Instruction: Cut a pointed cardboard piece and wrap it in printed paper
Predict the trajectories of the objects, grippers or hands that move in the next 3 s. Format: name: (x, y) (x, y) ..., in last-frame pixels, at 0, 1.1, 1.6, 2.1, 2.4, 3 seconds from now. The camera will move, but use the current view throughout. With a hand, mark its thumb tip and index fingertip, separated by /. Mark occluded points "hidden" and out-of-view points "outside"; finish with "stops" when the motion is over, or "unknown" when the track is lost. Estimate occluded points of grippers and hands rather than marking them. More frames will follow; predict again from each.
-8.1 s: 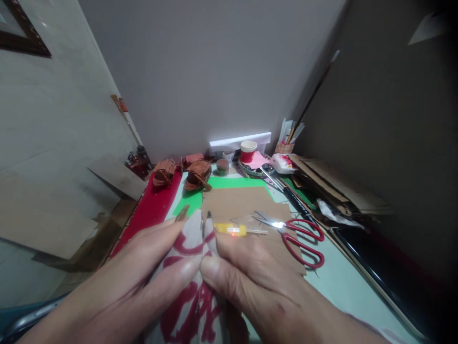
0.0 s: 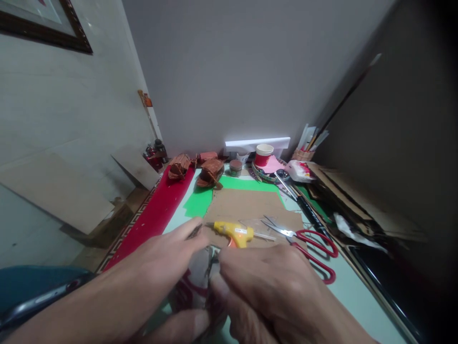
pointed cardboard piece with red-printed white paper: (199, 290) (209, 308) (212, 321) (212, 322) (221, 327) (220, 311)
right hand: (207, 272)/(221, 318) (240, 294)/(262, 326) (236, 293)/outside (234, 299)/outside (238, 299)/outside (199, 292)/(207, 326)

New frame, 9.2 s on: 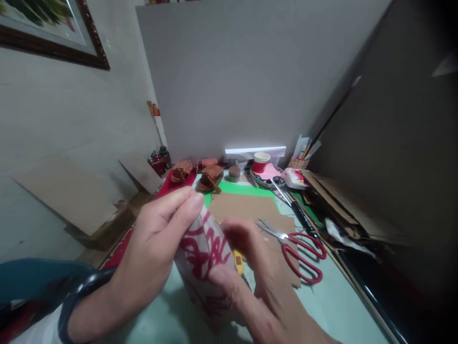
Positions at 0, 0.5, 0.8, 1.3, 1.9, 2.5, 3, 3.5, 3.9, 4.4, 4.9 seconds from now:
pointed cardboard piece with red-printed white paper: (205, 263) (267, 267) (283, 273) (287, 277) (256, 257) (231, 254) (222, 258) (235, 262) (231, 285) (233, 284) (235, 273)
left hand: (205, 195)/(196, 225) (263, 203)/(262, 223) (276, 213)/(271, 224) (270, 215)/(270, 217) (252, 211)/(242, 215) (230, 219)/(226, 237) (225, 225)/(217, 238) (222, 223)/(217, 240) (220, 245)/(210, 264) (238, 253)/(218, 266) (234, 233)/(223, 249)
right hand: (212, 267)/(217, 239) (275, 290)/(270, 246) (285, 293)/(283, 255) (299, 295)/(296, 253) (271, 273)/(264, 240) (246, 261)/(235, 238) (237, 266)/(226, 247) (239, 258)/(234, 230) (252, 316)/(239, 285) (246, 308)/(247, 299) (243, 269)/(233, 268)

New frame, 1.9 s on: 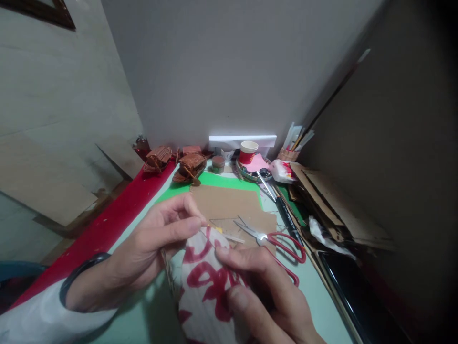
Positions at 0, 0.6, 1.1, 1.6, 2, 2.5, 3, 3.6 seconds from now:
pointed cardboard piece with red-printed white paper: (206, 287) (174, 282) (156, 291) (173, 297) (156, 340) (159, 339) (164, 321) (174, 274)
left hand: (210, 220)/(198, 224) (180, 230)/(176, 251) (172, 238)/(158, 257) (170, 235)/(159, 259) (153, 272)/(139, 299) (176, 287)/(152, 299) (182, 250)/(164, 273) (142, 182)/(158, 188)
right hand: (229, 302)/(223, 259) (196, 289)/(183, 257) (178, 299)/(164, 274) (179, 292)/(183, 246) outside/(177, 328) outside (162, 332)/(170, 305) (153, 297)/(189, 268)

